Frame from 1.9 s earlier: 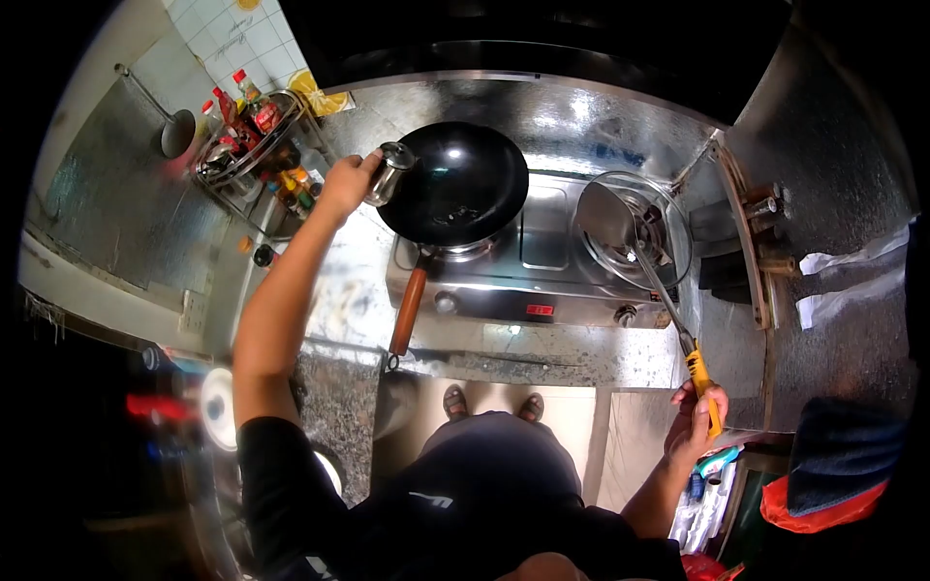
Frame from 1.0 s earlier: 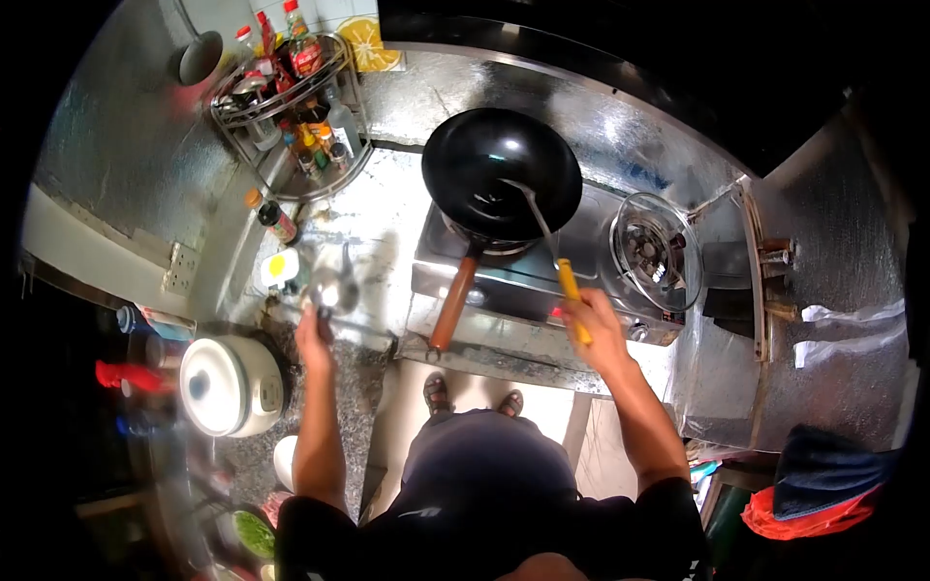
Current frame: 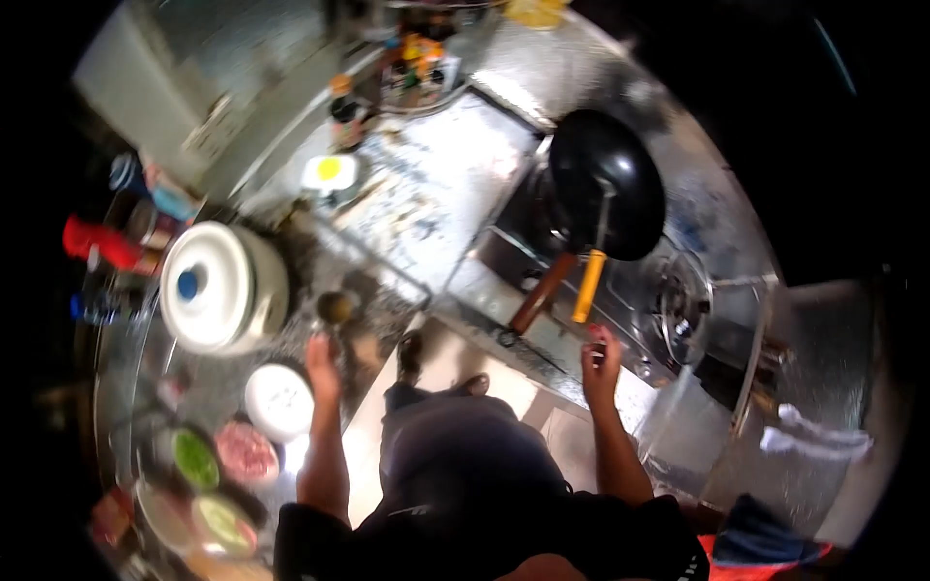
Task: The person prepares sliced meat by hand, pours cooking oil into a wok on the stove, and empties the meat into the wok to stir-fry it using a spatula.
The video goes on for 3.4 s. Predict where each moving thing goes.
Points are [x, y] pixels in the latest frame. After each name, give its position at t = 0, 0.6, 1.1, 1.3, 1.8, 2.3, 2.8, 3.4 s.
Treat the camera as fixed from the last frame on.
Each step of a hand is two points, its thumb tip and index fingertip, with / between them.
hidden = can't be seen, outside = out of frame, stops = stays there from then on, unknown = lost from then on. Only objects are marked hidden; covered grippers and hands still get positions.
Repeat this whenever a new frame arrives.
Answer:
small steel oil pot: [334, 309] [385, 283] [586, 197] [613, 192] [622, 186] [616, 185] [464, 234] [346, 366]
left hand: [321, 337]/[329, 352] [353, 306]/[362, 318] [543, 151]/[525, 168] [588, 142]/[568, 154] [607, 141]/[579, 148] [566, 140]/[550, 158] [405, 241]/[412, 261] [334, 377]/[345, 373]
right hand: [587, 350]/[600, 328] [584, 359]/[602, 331] [563, 414]/[571, 404] [571, 425]/[578, 414] [575, 425]/[582, 416] [568, 422]/[575, 413] [542, 420]/[548, 411] [547, 437]/[550, 426]

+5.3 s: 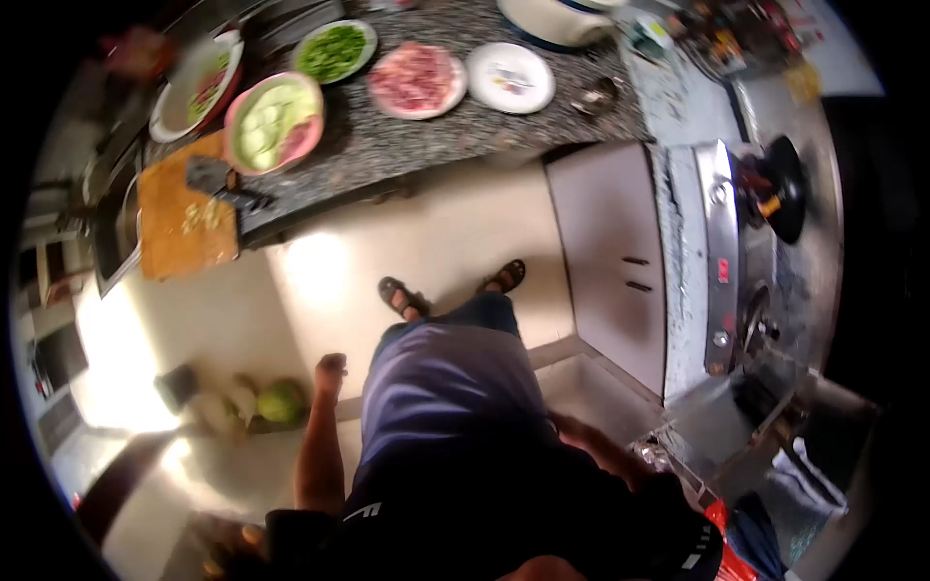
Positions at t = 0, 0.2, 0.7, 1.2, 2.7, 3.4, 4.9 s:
left hand: [342, 356]/[344, 358] [306, 347]/[304, 345] unknown
right hand: [539, 422]/[534, 409] [530, 402]/[532, 401] [523, 302]/[525, 304] [544, 313]/[545, 319] [536, 319]/[536, 322] [541, 318]/[543, 320] [540, 314]/[542, 316]

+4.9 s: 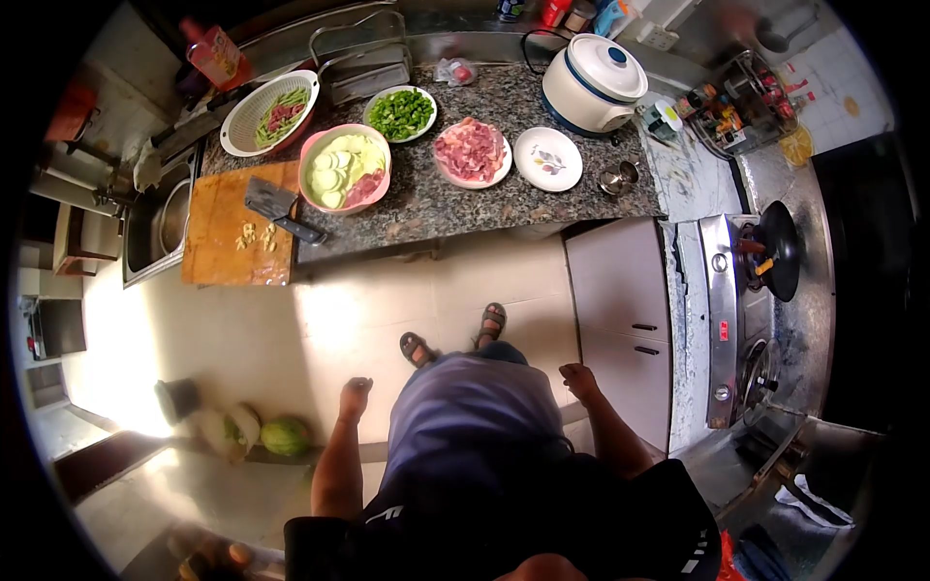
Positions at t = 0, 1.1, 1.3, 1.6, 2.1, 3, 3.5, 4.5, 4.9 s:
left hand: [369, 381]/[366, 386] [370, 382]/[368, 385] [370, 382]/[367, 385] [370, 382]/[368, 386] [369, 386]/[367, 391] [352, 394]/[352, 397] [363, 375]/[361, 379] [412, 340]/[407, 341] [392, 354]/[389, 350]
right hand: [560, 369]/[561, 372] [559, 370]/[561, 373] [560, 369]/[561, 371] [560, 367]/[562, 369] [554, 380]/[556, 383] [554, 453]/[543, 451] [551, 432]/[546, 432] [544, 345]/[544, 347] [520, 361]/[522, 359]

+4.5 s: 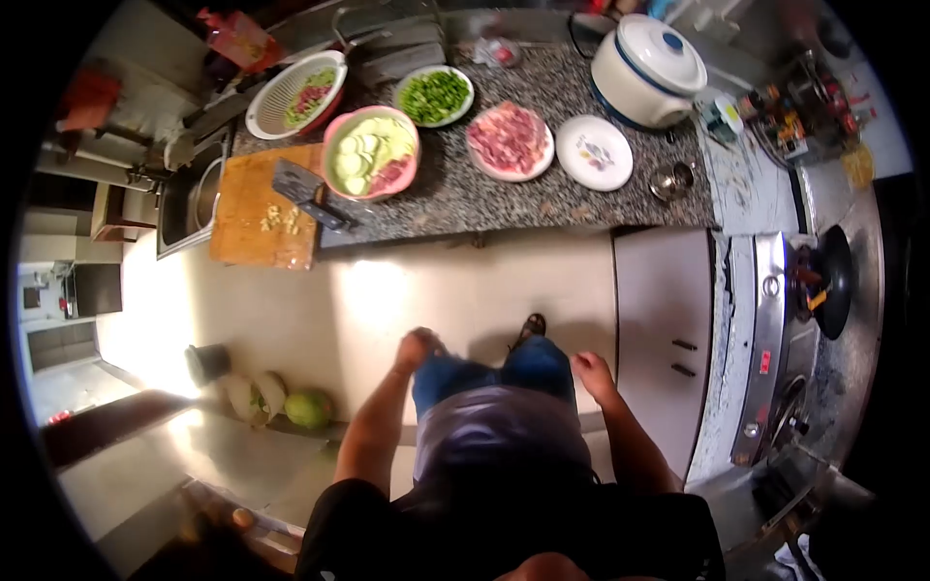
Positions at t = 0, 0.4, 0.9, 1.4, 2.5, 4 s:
left hand: [433, 336]/[429, 336] [409, 350]/[407, 345] [463, 303]/[462, 301] [501, 254]/[497, 251] [266, 210]/[267, 202] [808, 223]/[806, 220]
right hand: [572, 357]/[572, 359] [543, 372]/[546, 370] [577, 373]/[578, 374] [645, 372]/[642, 373] [441, 310]/[447, 311] [642, 430]/[635, 432]

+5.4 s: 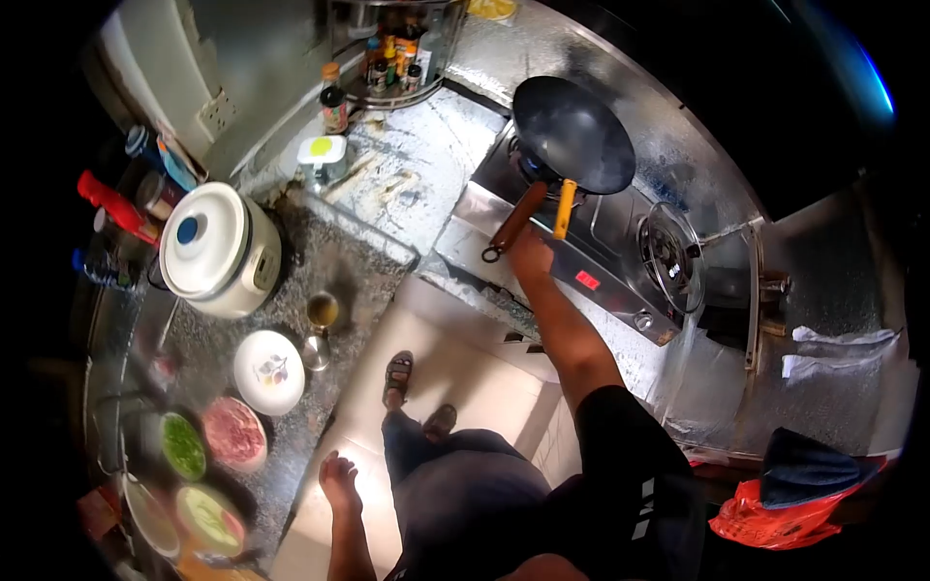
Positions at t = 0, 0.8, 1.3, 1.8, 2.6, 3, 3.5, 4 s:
left hand: [335, 458]/[336, 452] [353, 505]/[355, 506] [358, 504]/[359, 503] [359, 509]/[361, 507] [249, 501]/[249, 498] [245, 481]/[241, 478] outside outside
right hand: [513, 238]/[524, 230] [507, 237]/[522, 229] [507, 237]/[522, 234] [491, 282]/[500, 270] [488, 426]/[494, 429] [449, 460]/[456, 459] [443, 455]/[450, 453] [434, 471]/[440, 477]

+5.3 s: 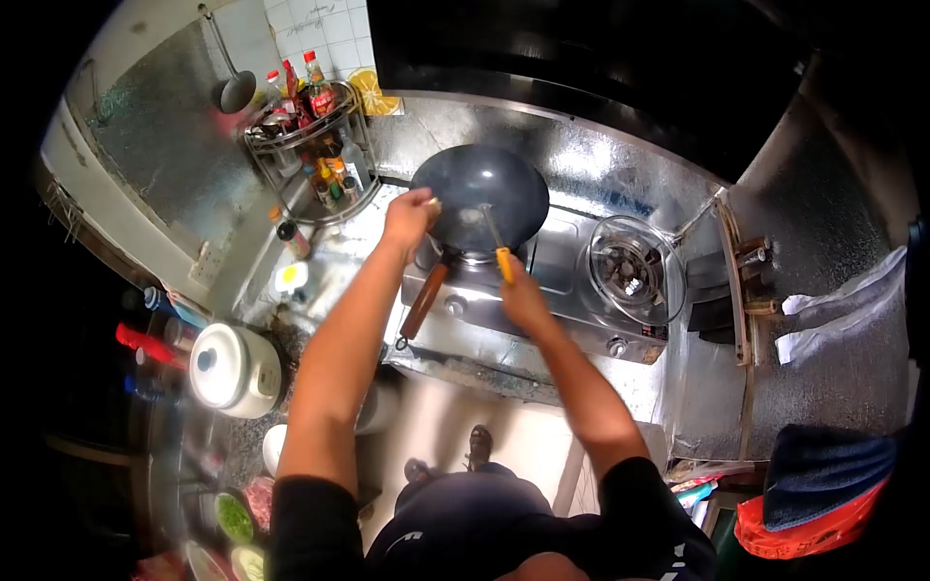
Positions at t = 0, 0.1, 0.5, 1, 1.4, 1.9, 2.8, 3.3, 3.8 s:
metal spatula with yellow handle: [498, 244] [516, 250] [525, 266] [506, 267] [506, 267] [506, 267] [506, 267] [506, 267] [513, 246]
plate of sliced raw meat: [260, 501] [260, 501] [260, 501] [260, 501] [260, 501] [269, 506] [236, 512] [281, 402] [355, 302]
handful of chopped garlic: [432, 203] [462, 212] stops
left hand: [439, 204]/[431, 194] [451, 201]/[440, 192] [342, 326]/[344, 318] [324, 492]/[324, 492] [301, 527]/[303, 527] [286, 524]/[280, 520] [257, 541]/[251, 539] [275, 445]/[266, 432] [332, 346]/[326, 333]
right hand: [506, 282]/[513, 254] [535, 289]/[534, 263] [550, 308]/[550, 277] [535, 384]/[538, 383] [411, 486]/[416, 482] [476, 529]/[481, 526] [333, 517]/[319, 486] [419, 410]/[430, 377] [531, 285]/[531, 254]

